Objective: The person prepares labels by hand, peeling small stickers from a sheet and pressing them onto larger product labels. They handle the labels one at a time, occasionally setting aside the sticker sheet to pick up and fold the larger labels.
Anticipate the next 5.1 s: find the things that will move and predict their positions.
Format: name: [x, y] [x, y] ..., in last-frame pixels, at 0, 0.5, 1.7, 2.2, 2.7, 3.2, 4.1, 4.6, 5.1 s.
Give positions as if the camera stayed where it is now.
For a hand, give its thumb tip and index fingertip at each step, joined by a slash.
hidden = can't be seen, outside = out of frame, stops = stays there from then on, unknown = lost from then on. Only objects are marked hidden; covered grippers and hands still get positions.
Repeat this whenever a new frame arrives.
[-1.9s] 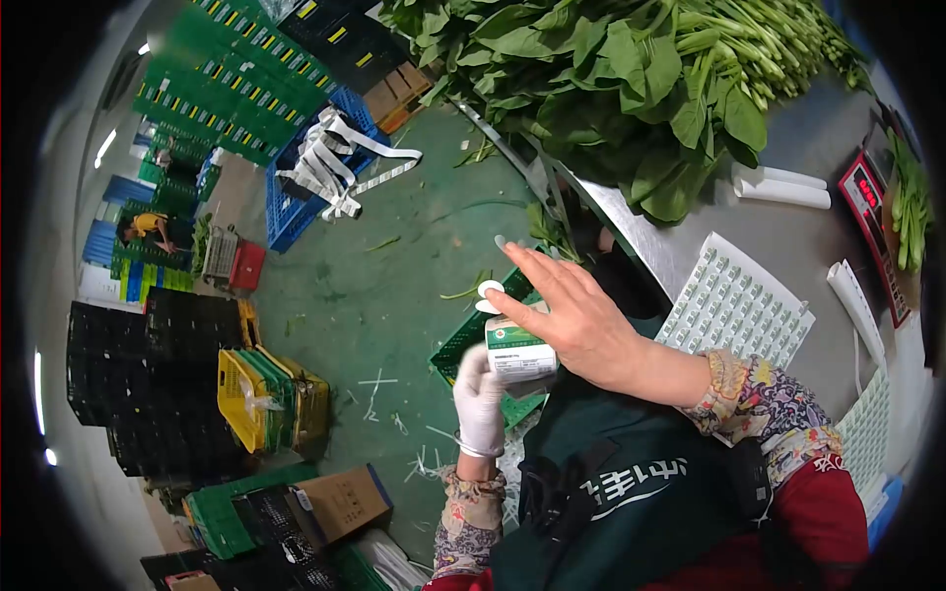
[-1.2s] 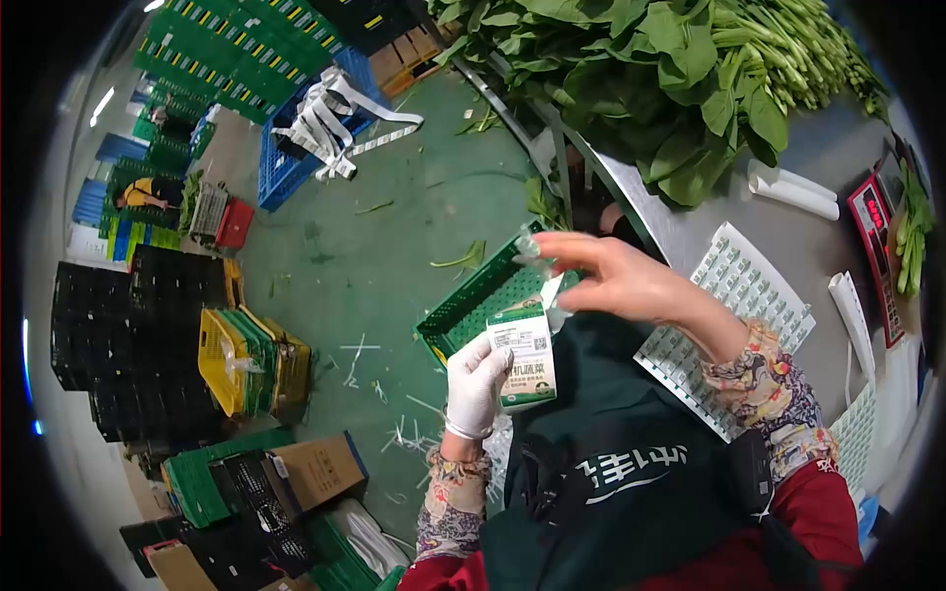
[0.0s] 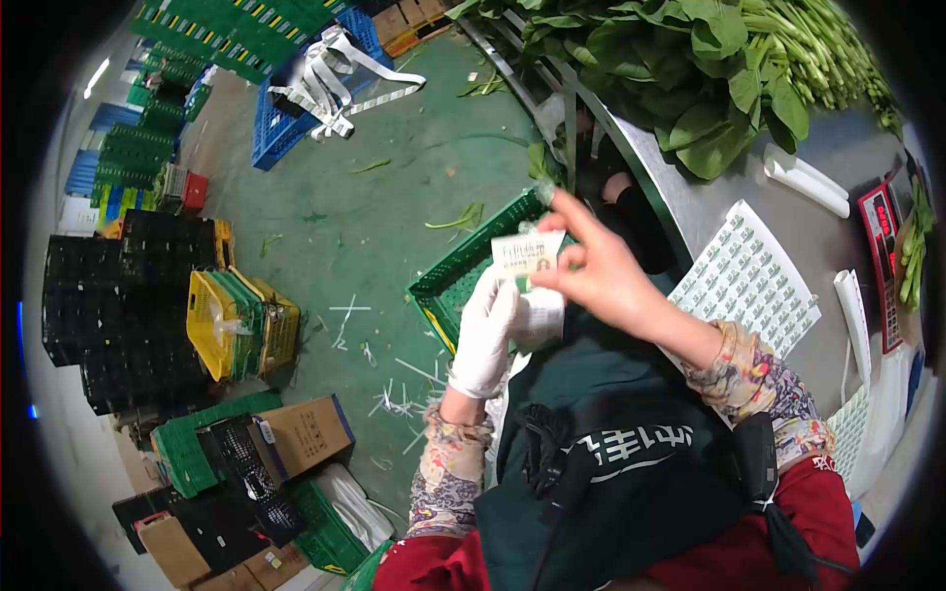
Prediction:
long strip of product labels: [529, 281] [534, 294] [522, 292] [556, 287] [665, 253] [644, 247] [530, 294] [531, 284] [516, 295]
sheet of small green stickers: [742, 288] [742, 288] [742, 288] [736, 317] [726, 291] [717, 266] [717, 266] [717, 266] [737, 295]
left hand: [518, 283]/[534, 275] [521, 291]/[531, 281] [510, 280]/[525, 285] [545, 267]/[561, 277] [708, 256]/[706, 260] [659, 226]/[669, 221] [507, 284]/[527, 284] [517, 276]/[533, 269] [449, 278]/[436, 275]
right hand: [544, 276]/[549, 191] [542, 289]/[547, 221] [544, 302]/[568, 313] [812, 315]/[812, 293] [804, 315]/[802, 304] [847, 275]/[846, 269] [554, 294]/[549, 288] [640, 267]/[647, 243] [794, 246]/[788, 237]

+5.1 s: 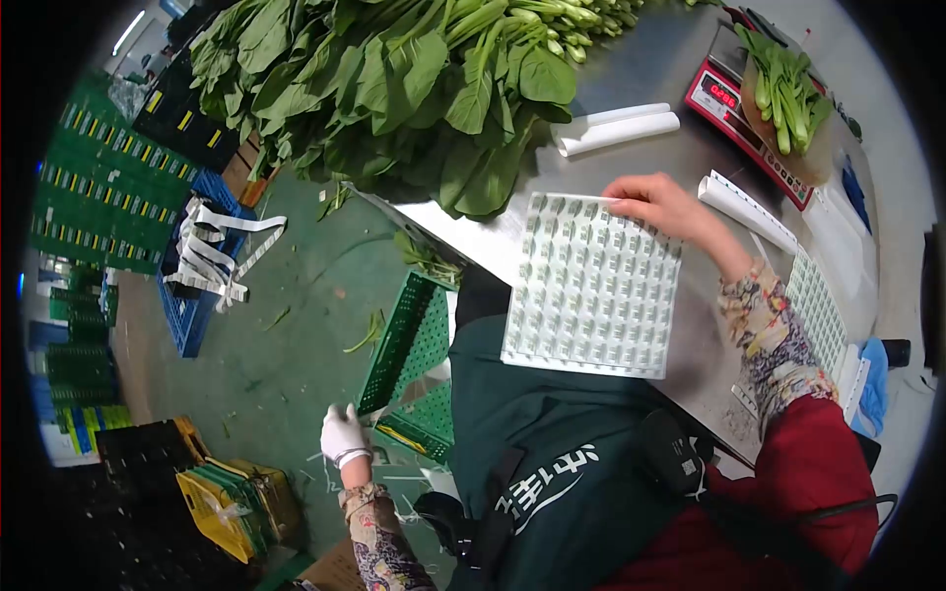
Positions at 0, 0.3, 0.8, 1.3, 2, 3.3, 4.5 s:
long strip of product labels: [414, 392] hidden hidden hidden hidden [434, 386] [418, 387]
sheet of small green stickers: [594, 285] [568, 349] [555, 333] [560, 339] [586, 335] [565, 313] [565, 313]
left hand: [353, 407]/[342, 408] [462, 345]/[445, 311] [461, 314]/[462, 306] [466, 316]/[465, 305] [500, 288]/[506, 299] [384, 417]/[392, 409] [361, 409]/[378, 402]
right hand: [611, 211]/[606, 204] [556, 276]/[546, 267] [611, 252]/[595, 215] [619, 263]/[612, 256] [596, 262]/[593, 246] [423, 366]/[378, 359] [383, 404]/[351, 330]

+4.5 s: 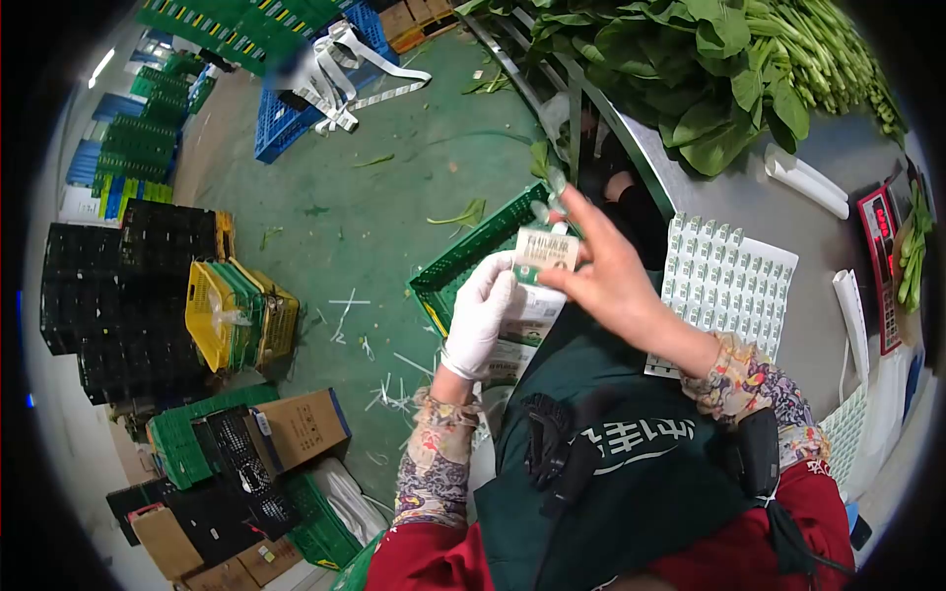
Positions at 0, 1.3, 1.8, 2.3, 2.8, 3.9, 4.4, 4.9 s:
long strip of product labels: [538, 284] [543, 291] [592, 216] [570, 246] [547, 277] [596, 263] [593, 284] [597, 299]
sheet of small green stickers: [724, 293] [724, 293] [724, 293] [724, 293] [724, 293] [732, 327] [740, 320] [744, 303]
left hand: [511, 270]/[526, 273] [534, 281]/[522, 252] [441, 360]/[435, 304] [542, 287]/[549, 274] [525, 283]/[538, 283] [681, 251]/[680, 244] [590, 246]/[589, 230] [622, 301]/[620, 285]
right hand: [552, 276]/[565, 186] [558, 258]/[572, 192] [657, 149]/[670, 125] [599, 197]/[608, 167] [564, 283]/[580, 289] [714, 250]/[716, 240] [739, 282]/[765, 221] [714, 310]/[730, 248]

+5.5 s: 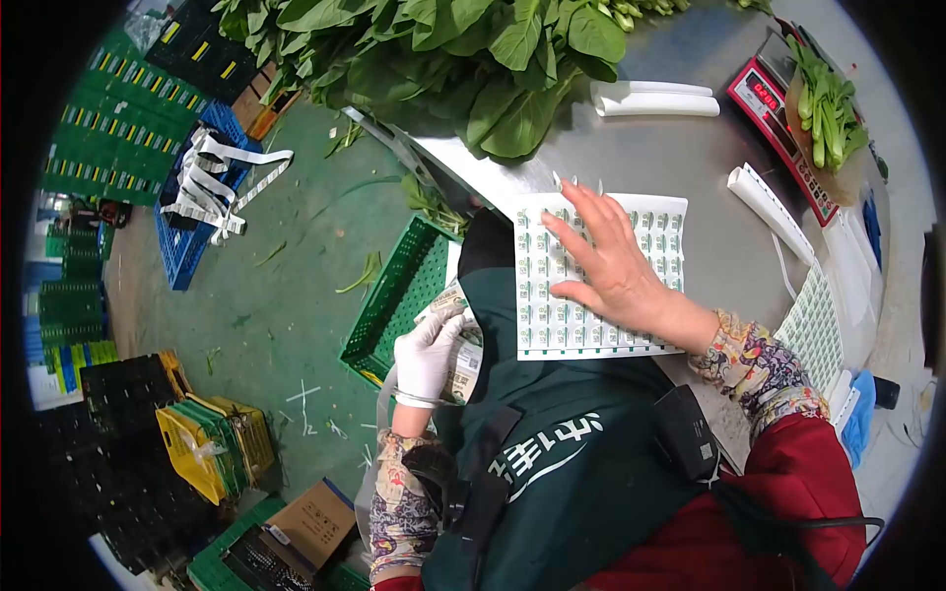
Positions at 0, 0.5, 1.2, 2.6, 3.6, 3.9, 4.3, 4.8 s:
long strip of product labels: [458, 340] [421, 349] [386, 338] [391, 374] [387, 355] [393, 352] [393, 357] [392, 369]
left hand: [458, 321]/[455, 308] [388, 319]/[386, 294] [388, 370]/[389, 354] [355, 350]/[380, 326] [371, 350]/[390, 334] [372, 348]/[388, 355] [365, 341]/[378, 331] [366, 333]/[388, 325]
right hand: [565, 292]/[541, 221] [501, 324]/[448, 261] [406, 288]/[358, 265] [406, 377]/[344, 313] [395, 353]/[376, 280] [384, 298]/[386, 276] [403, 338]/[396, 287] [396, 368]/[417, 384]

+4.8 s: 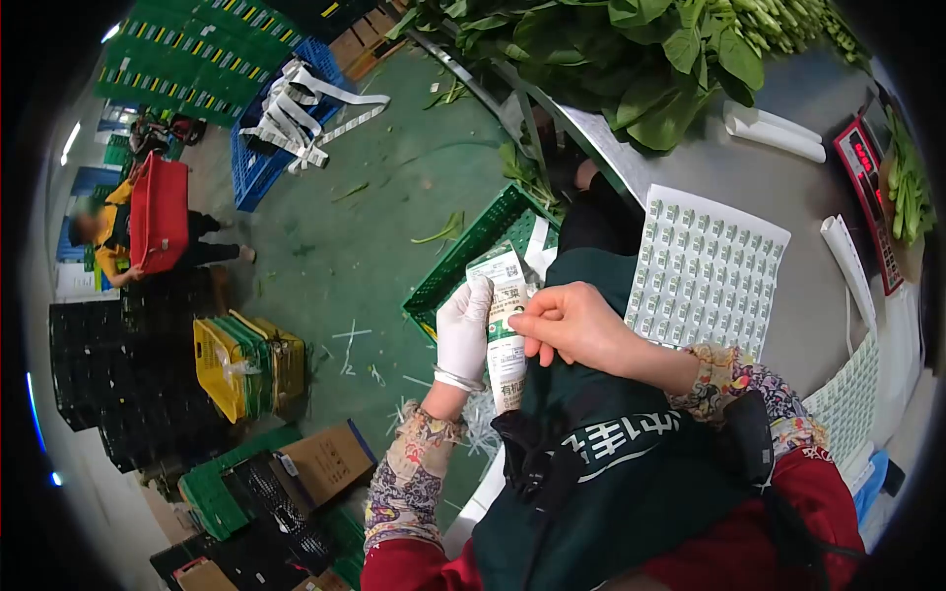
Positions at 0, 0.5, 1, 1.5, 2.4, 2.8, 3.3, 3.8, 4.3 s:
long strip of product labels: [504, 322] [514, 266] [558, 195] [487, 198] [553, 268] [557, 289] [557, 272] [609, 255] [625, 255]
left hand: [482, 281]/[504, 279] [498, 241]/[490, 215] [516, 413]/[499, 354] [451, 224]/[454, 215] [545, 285]/[548, 280] [550, 299]/[554, 300] [541, 277]/[520, 257] [634, 211]/[622, 172] [642, 197]/[640, 192]
right hand: [516, 322]/[530, 343] [531, 253]/[543, 270] [614, 120]/[602, 137] [603, 140]/[590, 154] [665, 276]/[654, 269] [659, 350]/[664, 316] [666, 323]/[677, 285] [753, 275]/[760, 246] [776, 267]/[775, 235]

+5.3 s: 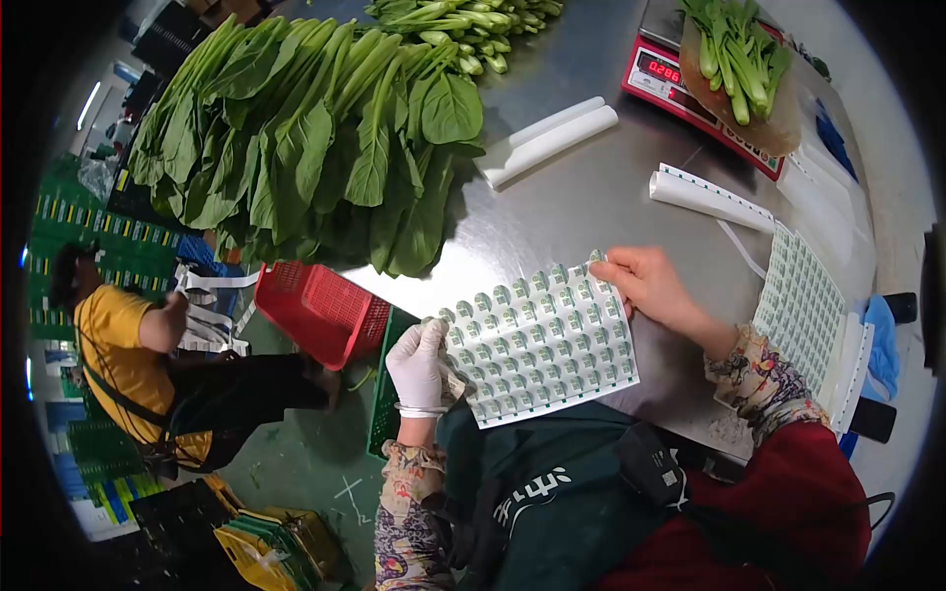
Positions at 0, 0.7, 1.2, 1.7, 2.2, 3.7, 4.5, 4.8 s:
long strip of product labels: [451, 384] [467, 374] [453, 384] [420, 406] [411, 425] [348, 476] [377, 470] [367, 454]
left hand: [437, 322]/[445, 327] [456, 311]/[462, 317] [430, 317]/[417, 300] [388, 386]/[389, 369] [369, 402]/[372, 386] [315, 484]/[314, 462] [368, 469]/[374, 455] [384, 471]/[394, 459]
right hand: [596, 272]/[604, 284] [546, 293]/[555, 280] [599, 194]/[585, 192] [622, 299]/[603, 230] [616, 296]/[602, 229] [362, 449]/[318, 437] [376, 461]/[341, 424] [353, 428]/[331, 369]

